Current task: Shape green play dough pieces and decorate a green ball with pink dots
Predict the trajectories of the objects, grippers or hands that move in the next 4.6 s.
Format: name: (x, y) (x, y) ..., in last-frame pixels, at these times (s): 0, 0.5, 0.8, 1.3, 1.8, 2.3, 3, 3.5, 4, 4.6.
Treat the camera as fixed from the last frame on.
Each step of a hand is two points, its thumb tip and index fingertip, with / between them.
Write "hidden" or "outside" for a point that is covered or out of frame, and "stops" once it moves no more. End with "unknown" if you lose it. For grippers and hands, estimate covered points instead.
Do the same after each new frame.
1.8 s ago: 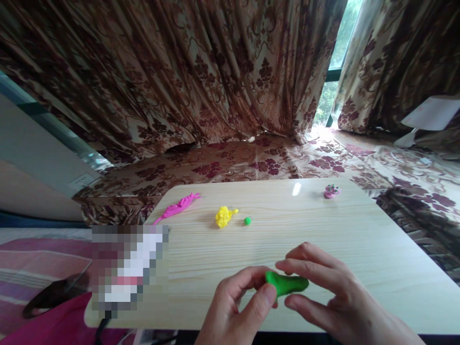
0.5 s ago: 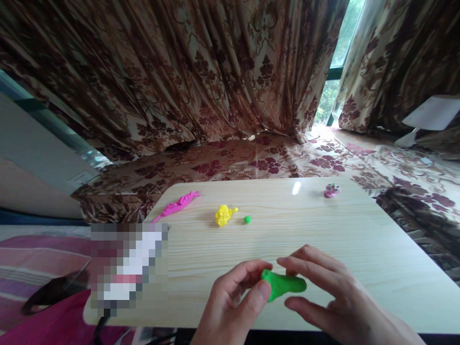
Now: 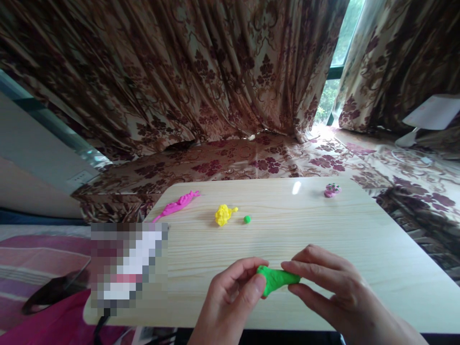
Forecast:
left hand: (265, 272)/(269, 265) (267, 277)/(271, 266) (267, 275)/(277, 277) (267, 276)/(273, 269) (261, 274)/(272, 281) (259, 272)/(269, 286) (258, 276)/(268, 269) (258, 273)/(269, 273) (262, 278)/(271, 290) (261, 278)/(272, 282)
right hand: (297, 293)/(279, 266) (291, 294)/(276, 280) (290, 297)/(271, 270) (287, 297)/(272, 275) (293, 295)/(277, 272) (293, 297)/(277, 272) (284, 301)/(268, 277) (279, 297)/(265, 279) (279, 296)/(264, 278) (278, 296)/(261, 282)

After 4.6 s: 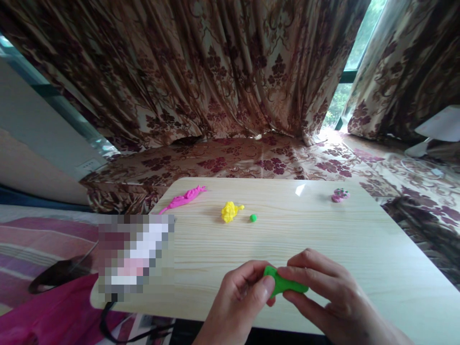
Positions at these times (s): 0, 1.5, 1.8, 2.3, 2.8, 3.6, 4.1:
large green play dough piece: (284, 283) (276, 258) (275, 259) (275, 260) (276, 258) stops
left hand: (276, 276)/(285, 281) (275, 266)/(278, 251) (276, 264)/(279, 256) (276, 264)/(280, 256) (276, 265)/(280, 255) (278, 266)/(281, 254) (279, 262)/(281, 257)
right hand: (292, 296)/(276, 280) (287, 260)/(277, 256) (294, 262)/(277, 246) (294, 268)/(272, 253) (297, 271)/(279, 258) (300, 271)/(283, 254) (305, 267)/(289, 254)

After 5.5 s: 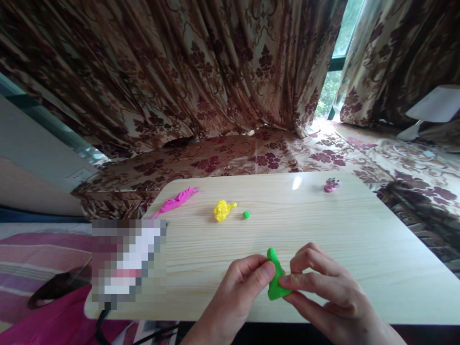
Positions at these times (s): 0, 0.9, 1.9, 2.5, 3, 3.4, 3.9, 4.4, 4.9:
large green play dough piece: (276, 278) (274, 265) (288, 292) (288, 297) (286, 295) (285, 292) (286, 298) (284, 290) (290, 298)
left hand: (266, 269)/(269, 261) (272, 268)/(269, 261) (284, 278)/(286, 266) (287, 281)/(283, 270) (274, 277)/(281, 269) (274, 275)/(285, 268) (281, 279)/(281, 276) (276, 275)/(277, 266) (284, 281)/(282, 274)
right hand: (293, 297)/(281, 288) (292, 272)/(289, 261) (295, 277)/(284, 265) (290, 280)/(283, 275) (293, 272)/(287, 280) (293, 275)/(288, 281) (290, 276)/(283, 280) (291, 272)/(286, 273) (289, 277)/(286, 280)

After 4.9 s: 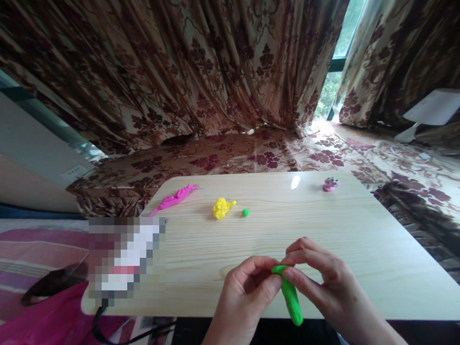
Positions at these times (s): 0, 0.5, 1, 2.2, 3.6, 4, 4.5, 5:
large green play dough piece: (289, 292) (291, 293) (287, 288) (287, 282) (285, 278) (283, 275) (285, 281) (283, 287)
left hand: (284, 276)/(281, 270) (285, 278)/(282, 274) (282, 272)/(285, 273) (280, 272)/(281, 265) (277, 270)/(279, 267) (277, 270)/(280, 264) (276, 273)/(278, 263) (274, 269)/(277, 264)
right hand: (288, 273)/(285, 276) (290, 266)/(285, 273) (291, 267)/(287, 272) (292, 264)/(288, 269) (294, 259)/(283, 262) (294, 261)/(281, 247) (301, 259)/(279, 254) (289, 267)/(285, 270)

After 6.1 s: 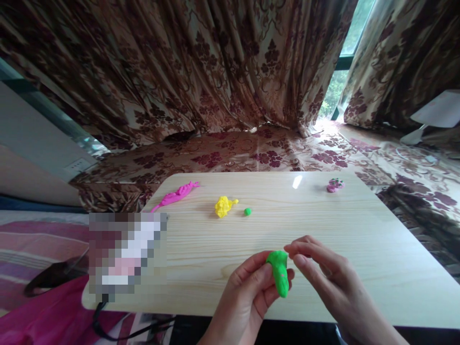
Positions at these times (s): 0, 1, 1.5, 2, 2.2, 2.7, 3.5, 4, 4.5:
large green play dough piece: (280, 271) (287, 287) (283, 282) (282, 276) (292, 280) (289, 276) (287, 284) (288, 293) (292, 294)
left hand: (272, 264)/(276, 254) (279, 272)/(288, 269) (275, 270)/(283, 264) (272, 266)/(275, 257) (277, 269)/(282, 261) (277, 268)/(281, 293) (280, 266)/(286, 269) (279, 271)/(284, 275) (280, 276)/(284, 277)
right hand: (295, 259)/(284, 251) (311, 265)/(283, 256) (313, 265)/(285, 252) (309, 283)/(295, 242) (296, 296)/(286, 250) (295, 291)/(281, 256) (295, 296)/(280, 261) (301, 282)/(288, 257) (292, 272)/(286, 278)

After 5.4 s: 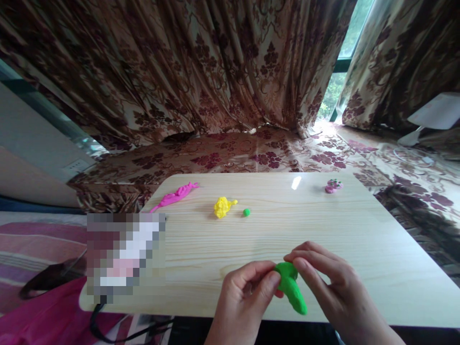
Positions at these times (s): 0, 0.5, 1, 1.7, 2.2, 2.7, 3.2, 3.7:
large green play dough piece: (290, 286) (288, 279) (287, 281) (288, 282) (286, 276) (284, 270) (275, 264) (279, 269)
left hand: (282, 273)/(286, 267) (279, 270)/(284, 266) (284, 270)/(286, 266) (281, 272)/(283, 268) (277, 267)/(282, 262) (276, 266)/(278, 260) (270, 259)/(276, 255) (273, 262)/(281, 260)
right hand: (296, 269)/(290, 273) (298, 260)/(289, 266) (294, 268)/(285, 267) (293, 265)/(293, 276) (299, 261)/(291, 269) (298, 258)/(291, 268) (306, 259)/(292, 242) (301, 258)/(279, 248)

